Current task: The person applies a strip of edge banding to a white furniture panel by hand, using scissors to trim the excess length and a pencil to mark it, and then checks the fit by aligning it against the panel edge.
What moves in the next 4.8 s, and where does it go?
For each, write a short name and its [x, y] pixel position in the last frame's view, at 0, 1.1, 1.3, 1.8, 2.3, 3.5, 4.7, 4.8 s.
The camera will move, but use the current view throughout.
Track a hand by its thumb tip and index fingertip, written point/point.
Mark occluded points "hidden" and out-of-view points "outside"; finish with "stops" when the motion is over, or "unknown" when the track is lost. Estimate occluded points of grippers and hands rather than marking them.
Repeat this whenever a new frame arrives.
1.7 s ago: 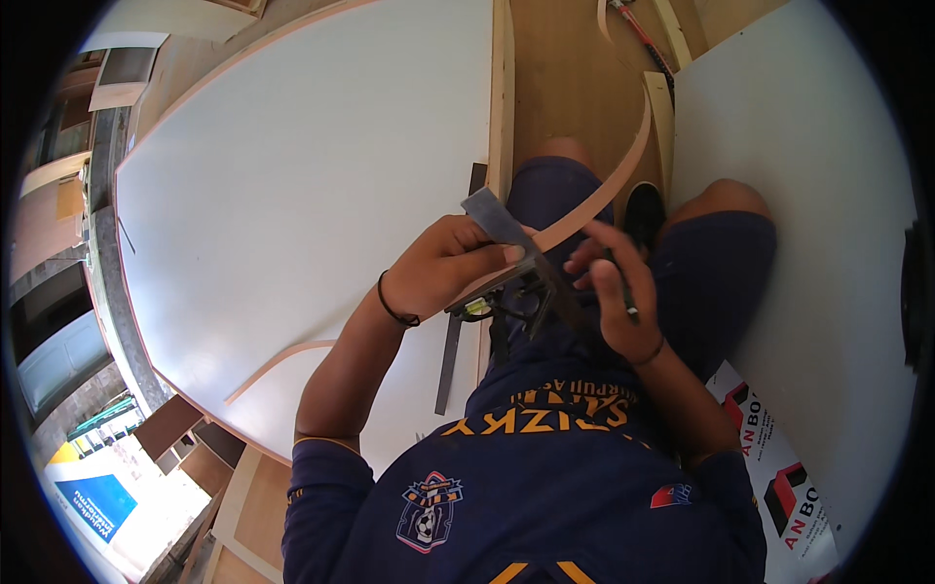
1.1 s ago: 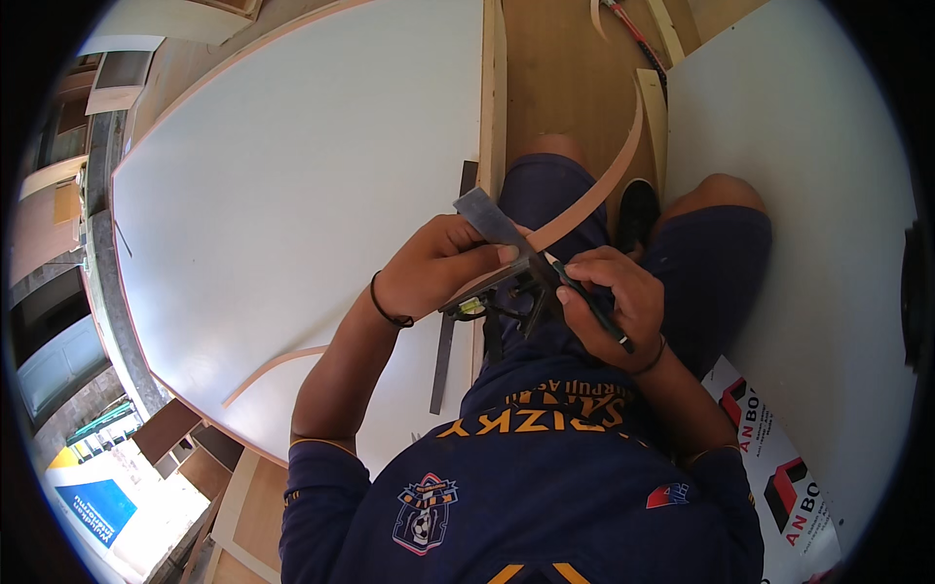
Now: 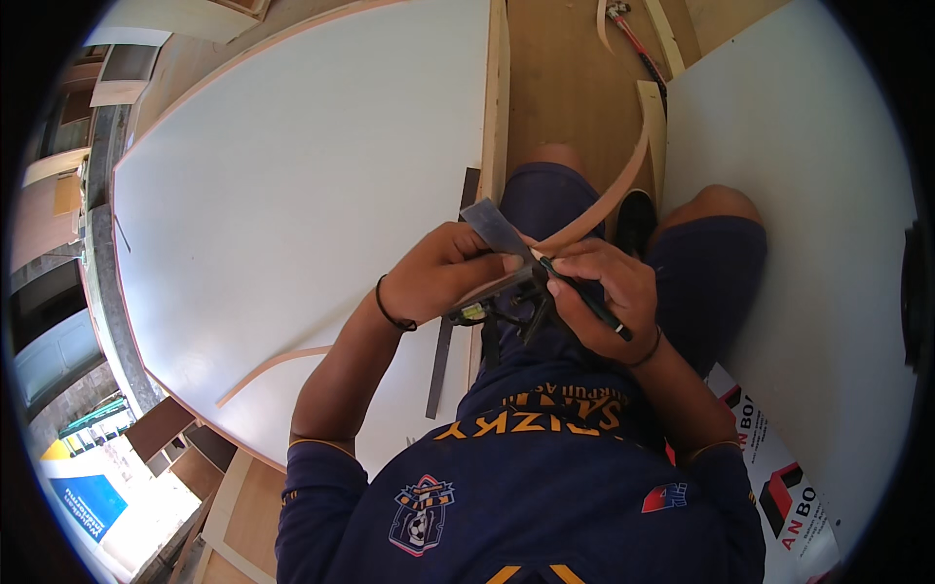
wood-tone edge banding strip: [548, 247] [416, 226] [357, 272] [329, 279] [414, 180] stops
metal combination square: [520, 277] [495, 239] [474, 224] [434, 312] [357, 247] [334, 250] stops
dark green pencil: [586, 298] [595, 298] [570, 283] [501, 299] [418, 219] [362, 264] stops
blue-handled scissors: hidden [427, 456] [427, 456] [427, 456] [427, 456] [420, 461] [495, 294] [494, 286]
left hand: [516, 263]/[538, 253] [423, 252]/[422, 231] [396, 269]/[387, 241] [381, 230]/[376, 215] [291, 386]/[276, 377] [413, 447]/[403, 441] [423, 219]/[430, 212] [414, 219]/[400, 201]
right hand: [563, 285]/[566, 269] [566, 282]/[558, 286] [554, 274]/[554, 271] [500, 299]/[493, 274] [417, 235]/[404, 204] [431, 312]/[415, 288] [544, 311]/[490, 323] [547, 343]/[497, 309]

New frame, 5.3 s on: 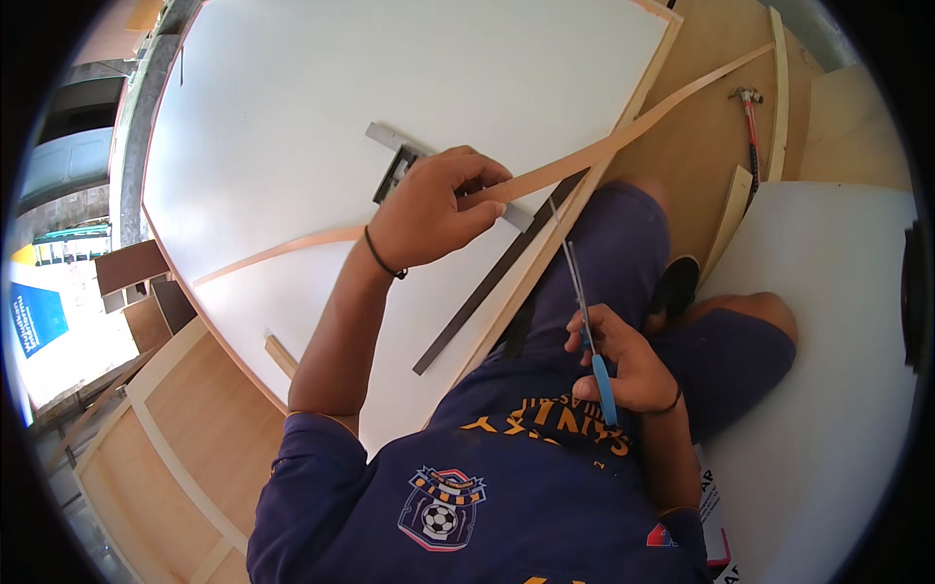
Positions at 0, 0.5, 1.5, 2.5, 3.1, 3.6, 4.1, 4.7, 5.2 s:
wood-tone edge banding strip: [489, 194] [543, 216] [580, 224] [589, 228] [591, 230] [593, 234] [597, 228] [595, 225] [582, 228]
blue-handled scissors: [587, 324] [582, 304] [600, 277] [607, 283] stops
left hand: [496, 197]/[504, 186] [537, 235]/[530, 218] [573, 239]/[564, 243] [586, 242]/[574, 249] [587, 244]/[578, 253] [587, 228]/[581, 245] [579, 231]/[576, 237] [582, 223]/[581, 215] [575, 232]/[561, 238]
right hand: [575, 398]/[571, 328] [573, 367]/[568, 307] [589, 354]/[582, 289] [592, 358]/[593, 302] [590, 359]/[594, 304] [592, 356]/[597, 301] stops

